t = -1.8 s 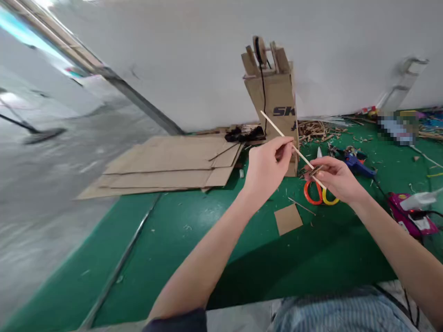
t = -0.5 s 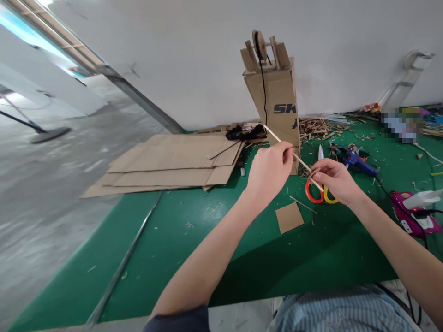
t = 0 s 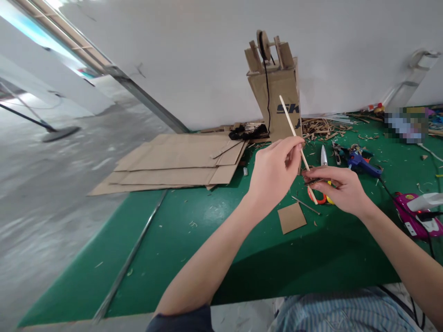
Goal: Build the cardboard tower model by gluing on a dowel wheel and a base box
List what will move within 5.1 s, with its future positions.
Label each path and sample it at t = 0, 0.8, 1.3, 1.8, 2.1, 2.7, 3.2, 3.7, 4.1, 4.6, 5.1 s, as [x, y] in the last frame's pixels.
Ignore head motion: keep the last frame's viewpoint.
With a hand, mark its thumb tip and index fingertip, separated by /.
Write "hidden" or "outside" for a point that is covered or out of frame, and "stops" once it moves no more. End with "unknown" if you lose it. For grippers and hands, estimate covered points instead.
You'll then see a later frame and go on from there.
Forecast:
wooden dowel with cardboard wheel: [298, 148] [308, 138] [305, 127] [305, 125] [304, 118] [286, 106] [288, 115] [282, 118] [287, 128] [294, 134] [297, 133]
blue hot glue gun: [359, 160] [359, 160] [359, 160] [359, 160] [359, 160] [359, 160] [357, 158] [361, 156] [346, 175] [340, 178] [340, 179]
left hand: [298, 148]/[307, 146] [315, 160]/[326, 156] [319, 165]/[338, 160] [321, 172]/[340, 163] [323, 169]/[338, 163] [305, 143]/[303, 140] [298, 143]/[300, 138] [292, 141]/[293, 135] [295, 147]/[293, 146] [300, 152]/[298, 150] [302, 153]/[301, 151]
right hand: [310, 186]/[302, 179] [323, 177]/[316, 165] [328, 175]/[328, 163] [331, 175]/[338, 164] [331, 177]/[339, 167] [318, 181]/[318, 157] [360, 165]/[364, 157] [346, 157]/[349, 161] [334, 181]/[333, 191] [326, 186]/[333, 197] [325, 187]/[333, 197]

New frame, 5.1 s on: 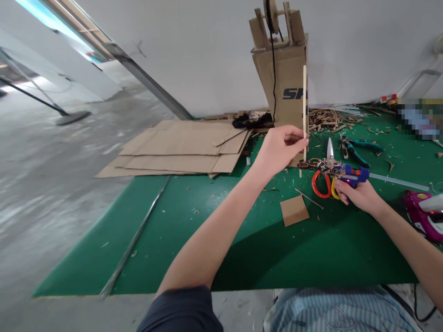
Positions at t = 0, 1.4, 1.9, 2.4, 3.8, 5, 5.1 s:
wooden dowel with cardboard wheel: [305, 120] [305, 120] [306, 122] [305, 125] [308, 131] [305, 126] [305, 126]

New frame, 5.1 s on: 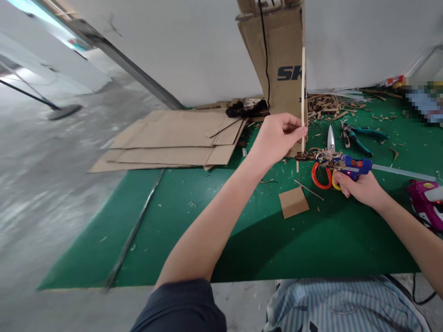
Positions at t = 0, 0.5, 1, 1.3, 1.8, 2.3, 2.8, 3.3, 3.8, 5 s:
wooden dowel with cardboard wheel: [303, 110] [305, 111] [304, 110] [305, 109] [305, 108] [305, 105] [303, 103] [306, 100] stops
left hand: [307, 130]/[306, 132] [306, 132]/[305, 133] [306, 132]/[305, 132] [306, 131]/[305, 134] [307, 132]/[304, 134] [308, 133]/[303, 136] [308, 131]/[301, 135] [311, 131]/[306, 134] [311, 131]/[304, 135] [315, 134]/[302, 139]

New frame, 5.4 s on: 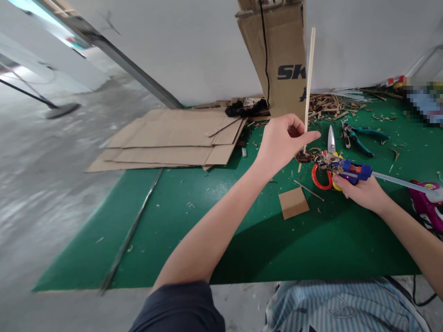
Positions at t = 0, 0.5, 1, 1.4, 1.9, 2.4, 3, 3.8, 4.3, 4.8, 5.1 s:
wooden dowel with cardboard wheel: [307, 100] [300, 99] [301, 98] [303, 98] [305, 98] [307, 98] [302, 97] [286, 88] [293, 95] [295, 106] [312, 128]
blue hot glue gun: [350, 170] [349, 167] [351, 167] [350, 169] [349, 170] [349, 170] [350, 169] [358, 156] [363, 154] [367, 155] [367, 155]
left hand: [317, 135]/[301, 140] [316, 133]/[308, 136] [318, 134]/[302, 139] [319, 134]/[301, 140] [319, 136]/[297, 140] [319, 135]/[297, 140] [317, 133]/[293, 141] [309, 122]/[287, 133] [310, 127]/[299, 136] [316, 129]/[307, 137] [329, 143]/[317, 151]
right hand: [330, 177]/[340, 187] [330, 174]/[339, 183] [331, 174]/[342, 185] [330, 176]/[340, 186] [330, 177]/[338, 186] [329, 177]/[340, 187] [330, 176]/[341, 187] [349, 160]/[357, 153] [361, 162]/[372, 144] [359, 162]/[361, 139] [324, 193]/[318, 171]

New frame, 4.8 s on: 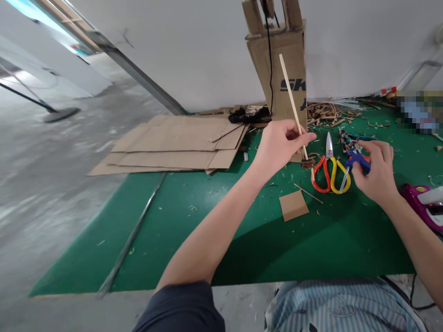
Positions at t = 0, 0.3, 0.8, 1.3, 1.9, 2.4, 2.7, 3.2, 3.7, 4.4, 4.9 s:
wooden dowel with cardboard wheel: [296, 115] [311, 134] [316, 145] [328, 146] [340, 139] [340, 142] [343, 141] [339, 143] [335, 140] [338, 139] [339, 132]
left hand: [314, 136]/[306, 142] [327, 148]/[316, 155] [331, 153]/[319, 162] [322, 148]/[321, 154] [322, 170]/[331, 171] [323, 172]/[330, 172] [324, 174]/[331, 174] [326, 172]/[333, 172] [328, 168]/[332, 167] [327, 168]/[331, 169] [326, 160]/[332, 149]
right hand: [354, 166]/[356, 144] [322, 195]/[317, 174] [327, 188]/[318, 177] [329, 180]/[323, 175] [335, 171]/[333, 170] [337, 172]/[334, 172] [338, 174]/[335, 174] [338, 173]/[335, 170] [334, 181]/[334, 165] [326, 186]/[332, 166] [326, 187]/[330, 167]

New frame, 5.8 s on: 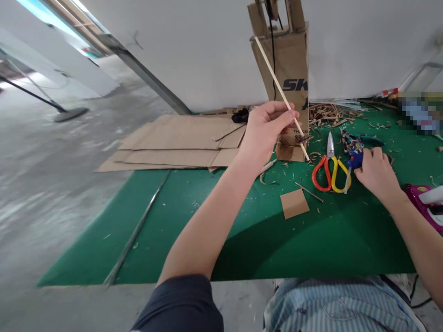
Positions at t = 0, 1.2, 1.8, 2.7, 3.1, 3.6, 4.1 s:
wooden dowel with cardboard wheel: [283, 98] [291, 118] [293, 121] stops
blue hot glue gun: [358, 159] [362, 169] [363, 169] [363, 169] [363, 170] [363, 172] [364, 173]
left hand: [296, 113]/[296, 110] [301, 122]/[296, 122] [302, 122]/[299, 120] [300, 126]/[299, 118] [300, 126]/[298, 118] [299, 123]/[297, 118] [302, 122]/[298, 120]
right hand: [360, 167]/[361, 155] [342, 175]/[347, 177] [342, 175]/[347, 178] [343, 176]/[344, 174] [341, 176]/[346, 176] stops

